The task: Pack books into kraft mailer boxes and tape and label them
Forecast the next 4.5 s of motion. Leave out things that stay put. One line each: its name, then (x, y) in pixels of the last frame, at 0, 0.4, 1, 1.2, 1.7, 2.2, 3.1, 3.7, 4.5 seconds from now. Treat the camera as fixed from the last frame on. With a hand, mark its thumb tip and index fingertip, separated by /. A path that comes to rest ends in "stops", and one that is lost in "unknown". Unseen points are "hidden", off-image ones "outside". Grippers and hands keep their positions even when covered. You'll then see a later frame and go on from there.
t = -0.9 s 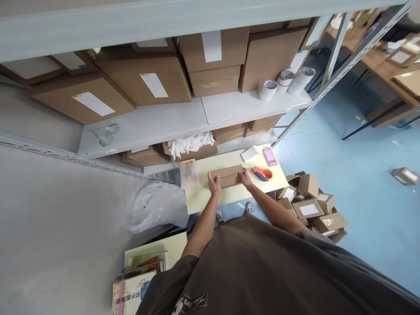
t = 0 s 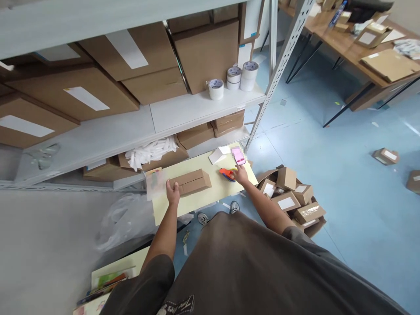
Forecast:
orange and blue tape dispenser: (228, 174) (219, 173) (201, 172) (192, 182) (193, 182) (194, 184) (189, 184) (181, 187) (180, 186)
left hand: (176, 182)/(169, 180) (176, 183)/(169, 180) (178, 183)/(172, 179) (178, 183)/(172, 179) (177, 183)/(171, 179) (179, 178)/(187, 182) (164, 186)/(168, 188) (172, 188)/(174, 193) (183, 198)/(179, 182)

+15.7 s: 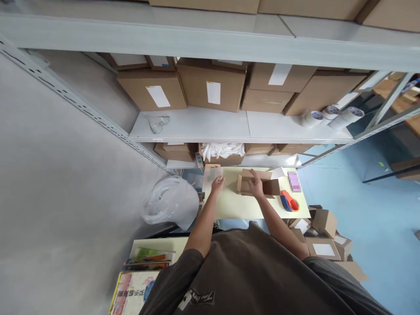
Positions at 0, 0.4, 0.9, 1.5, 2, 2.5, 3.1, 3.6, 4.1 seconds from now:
small kraft cardboard box: (260, 185) (257, 186) (257, 186) (257, 186) (257, 186) (253, 185) (253, 184) (250, 186) (249, 185)
book in translucent sleeve: (211, 177) (213, 177) (208, 181) (221, 183) (277, 175) (267, 186) (268, 190) stops
right hand: (249, 180)/(249, 170) (218, 184)/(219, 175) (212, 185)/(213, 180) (228, 184)/(225, 183) (277, 169)/(274, 168) (262, 177)/(260, 173) (282, 185)/(281, 181) (263, 199)/(262, 188) (262, 191)/(262, 184)

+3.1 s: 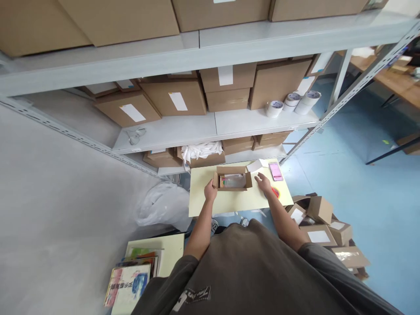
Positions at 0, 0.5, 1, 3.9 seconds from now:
orange and blue tape dispenser: (275, 192) (275, 192) (275, 192) (243, 178)
left hand: (218, 185)/(215, 177) (226, 194)/(221, 184) (224, 186)/(215, 175) (227, 181)/(222, 179)
right hand: (255, 176)/(256, 173) (238, 192)/(239, 182) (240, 185)/(240, 177) (244, 184)/(245, 181)

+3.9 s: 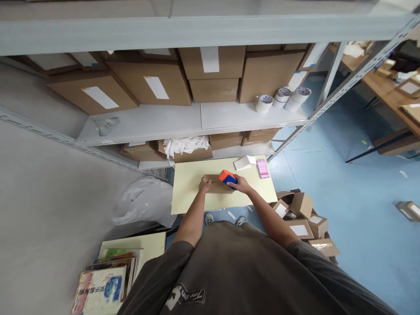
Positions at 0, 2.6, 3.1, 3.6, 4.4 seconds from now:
small kraft cardboard box: (217, 185) hidden hidden (234, 184) (206, 183)
orange and blue tape dispenser: (228, 178) (224, 182) (229, 183) (267, 182) (209, 179)
right hand: (228, 184)/(230, 180) (226, 186)/(235, 184) (228, 186)/(235, 182) (261, 183)/(268, 183) (217, 179)/(226, 179)

